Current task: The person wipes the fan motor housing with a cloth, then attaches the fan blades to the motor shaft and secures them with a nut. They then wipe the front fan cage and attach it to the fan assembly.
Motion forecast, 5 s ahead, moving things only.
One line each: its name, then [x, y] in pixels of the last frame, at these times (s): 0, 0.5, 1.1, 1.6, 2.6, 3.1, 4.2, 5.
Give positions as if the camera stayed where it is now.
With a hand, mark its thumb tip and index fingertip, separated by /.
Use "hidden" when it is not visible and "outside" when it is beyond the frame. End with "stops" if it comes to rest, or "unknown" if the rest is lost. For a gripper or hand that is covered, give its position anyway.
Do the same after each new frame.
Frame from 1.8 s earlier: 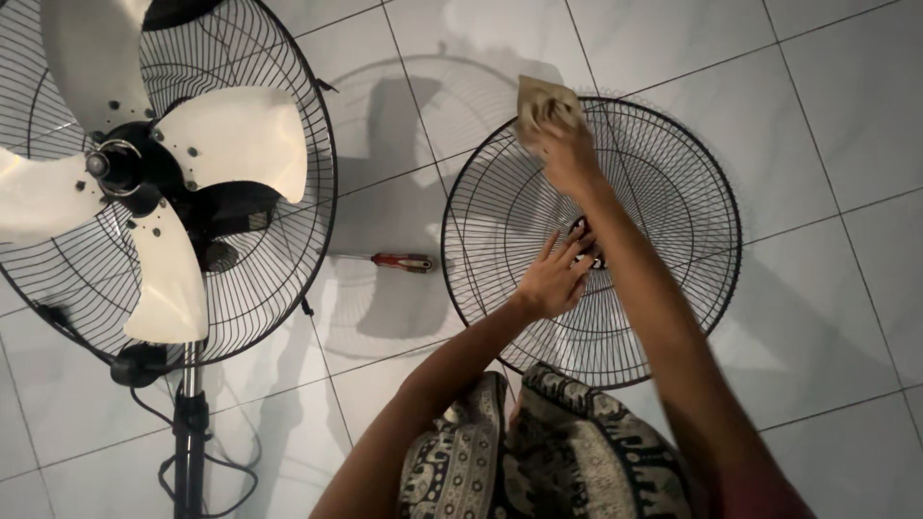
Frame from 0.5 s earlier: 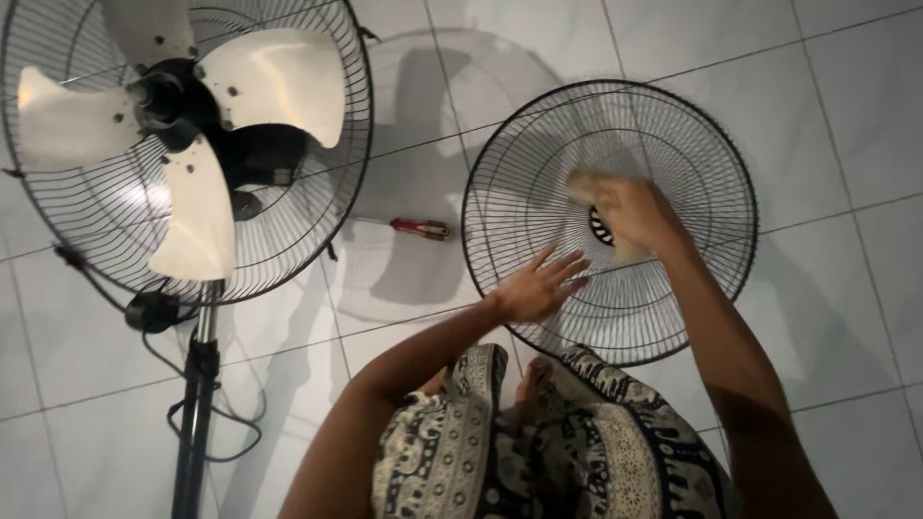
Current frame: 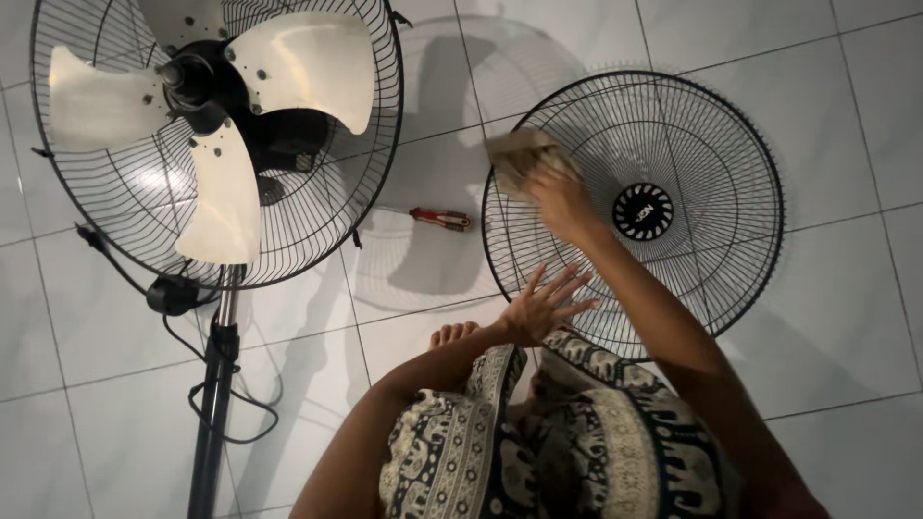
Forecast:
black wire front fan cage: [637, 213] [661, 232] [638, 220] [644, 190] [649, 210] [650, 204] [633, 210] [612, 236]
beige cleaning cloth: [528, 159] [557, 172] [653, 220] [504, 201] [529, 243] [618, 198] [624, 219] [558, 351]
left hand: [567, 332]/[595, 298] [568, 367]/[607, 329] [566, 334]/[600, 315] [531, 138]/[544, 101] [558, 186]/[581, 130] [555, 181]/[581, 124] [544, 172]/[570, 121] [523, 184]/[529, 154]
right hand: [545, 196]/[525, 184] [552, 205]/[530, 196] [647, 248]/[631, 237] [501, 235]/[492, 210] [510, 228]/[522, 222] [616, 223]/[609, 206] [606, 249]/[585, 222] [658, 364]/[649, 354]

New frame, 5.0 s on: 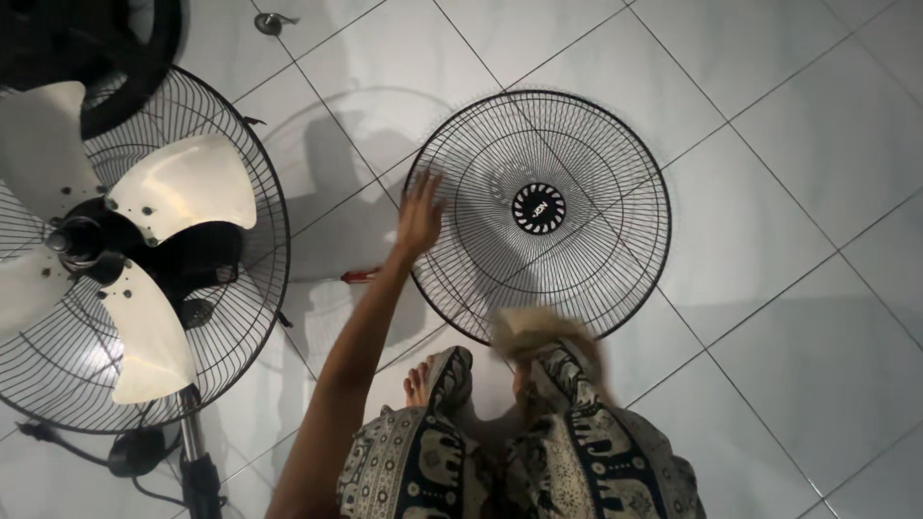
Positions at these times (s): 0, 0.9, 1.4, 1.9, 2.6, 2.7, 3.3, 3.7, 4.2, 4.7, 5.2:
black wire front fan cage: [538, 213] [559, 193] [576, 187] [594, 192] [167, 116] [81, 155] [73, 240] [80, 260] [122, 219] [69, 253] [63, 252]
beige cleaning cloth: [537, 334] [665, 354] hidden hidden hidden hidden hidden hidden hidden hidden hidden
left hand: [443, 198]/[438, 170] [430, 253]/[427, 259] [460, 250]/[454, 249] [480, 249]/[463, 250] outside outside [17, 438]/[28, 443] [8, 446]/[18, 449] [36, 471]/[35, 464] [91, 461]/[92, 439] [102, 451]/[107, 432]
right hand: [619, 307]/[610, 302] [677, 248]/[692, 258] [664, 271]/[671, 248] [674, 232]/[685, 220] [440, 143]/[451, 154] [348, 143]/[364, 148] [221, 184]/[255, 196] [217, 189]/[254, 205] [235, 188]/[268, 203] [231, 200]/[260, 218] [209, 204]/[226, 227]

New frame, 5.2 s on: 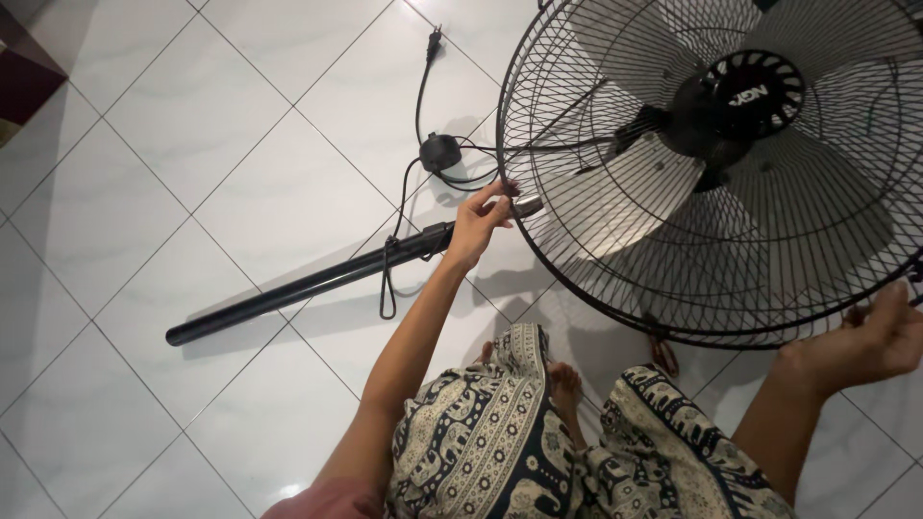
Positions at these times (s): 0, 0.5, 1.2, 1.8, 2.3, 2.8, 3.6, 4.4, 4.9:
black wire front fan cage: [743, 112] [758, 99] [749, 109] [751, 124] [748, 129] [720, 129] [716, 127] [730, 92] [743, 64]
left hand: [506, 197]/[512, 182] [511, 194]/[516, 189] [501, 190]/[513, 184] [506, 193]/[515, 188] [580, 297]/[583, 301] [621, 310]/[620, 315] [619, 308]/[618, 313] [622, 304]/[619, 307] [633, 282]/[625, 285]
right hand: [893, 291]/[866, 315] [920, 284]/[895, 314] [893, 298]/[861, 311] [865, 311]/[849, 323] [808, 357]/[827, 364] [660, 335]/[689, 330] [646, 324]/[699, 315] [768, 324]/[818, 328] [900, 248]/outside

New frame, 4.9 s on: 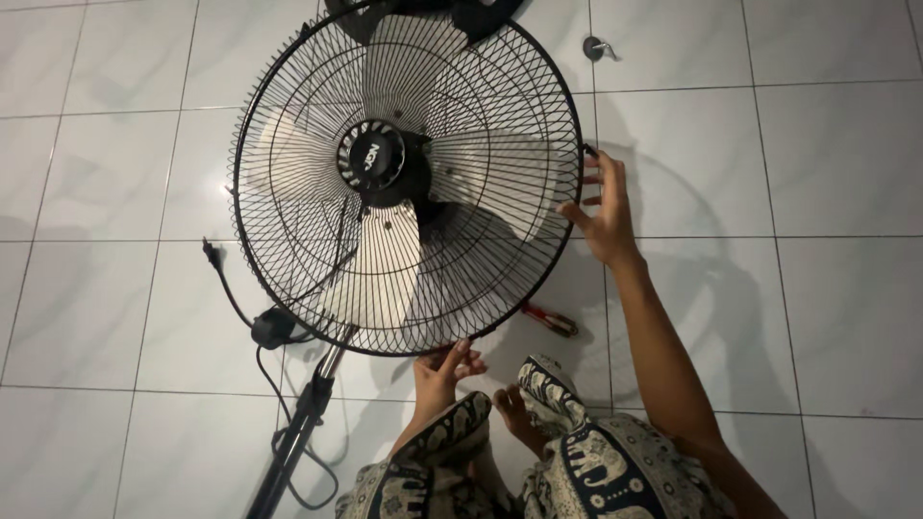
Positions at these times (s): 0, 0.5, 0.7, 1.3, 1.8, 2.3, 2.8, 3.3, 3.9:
black wire front fan cage: [392, 167] [385, 168] [388, 164] [395, 166] [385, 167] [371, 223] [387, 227] [371, 228] [361, 219]
left hand: [463, 343]/[468, 345] [466, 345]/[469, 348] [467, 342]/[470, 345] [471, 341]/[476, 345] [465, 340]/[473, 344] [248, 365]/[234, 364] [183, 109]/[160, 88] [171, 105]/[206, 117] [161, 97]/[199, 110]
right hand: [560, 206]/[591, 154] [554, 207]/[573, 173] [597, 179]/[576, 170] [594, 147]/[576, 173] [585, 149]/[572, 165] [595, 121]/[585, 128] [447, 17]/[432, 10] outside/[433, 26] [435, 70]/[416, 15]

